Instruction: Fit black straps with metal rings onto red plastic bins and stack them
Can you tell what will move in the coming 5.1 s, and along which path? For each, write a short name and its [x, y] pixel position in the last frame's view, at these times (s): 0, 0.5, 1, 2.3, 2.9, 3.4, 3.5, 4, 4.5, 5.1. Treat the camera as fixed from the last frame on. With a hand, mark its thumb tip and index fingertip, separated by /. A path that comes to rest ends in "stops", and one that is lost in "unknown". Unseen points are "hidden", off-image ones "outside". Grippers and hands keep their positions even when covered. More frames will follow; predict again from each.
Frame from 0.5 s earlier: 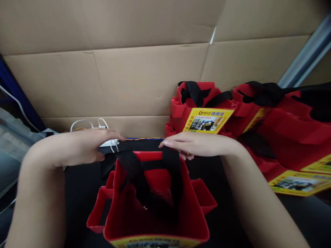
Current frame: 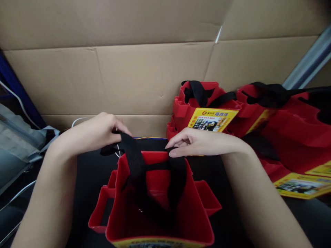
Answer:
red plastic bin with yellow label: [157, 203] [157, 203] [157, 203] [153, 214] [155, 211] [204, 179] [212, 171] [206, 158] [211, 158] [211, 158]
black strap with metal rings: [150, 186] [158, 199] [155, 187] [163, 193] [155, 173] [196, 151] [205, 146] stops
left hand: [123, 136]/[136, 139] [129, 200]/[166, 194] [113, 157]/[126, 156] [150, 197]/[174, 177] [118, 198]/[139, 193] [114, 193]/[127, 184] [117, 194]/[129, 186] [122, 196]/[133, 188] [134, 182]/[140, 178] [136, 177]/[144, 172]
right hand: [169, 154]/[168, 154] [197, 222]/[172, 218] [171, 153]/[158, 149] [176, 195]/[162, 173] outside/[146, 225] [228, 195]/[214, 187] [232, 184]/[219, 176] [227, 170]/[219, 157] [165, 194]/[152, 178] [167, 183]/[154, 178]

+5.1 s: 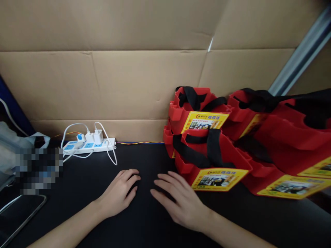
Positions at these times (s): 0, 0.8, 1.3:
red plastic bin with yellow label: [211, 163] [160, 187] [157, 181]
black strap with metal rings: [202, 150] [160, 160] [154, 157]
left hand: [134, 186]/[142, 179] [158, 149]/[164, 145] [140, 186]/[139, 185]
right hand: [167, 191]/[153, 186] [159, 185]/[162, 185] [164, 164]/[160, 165]

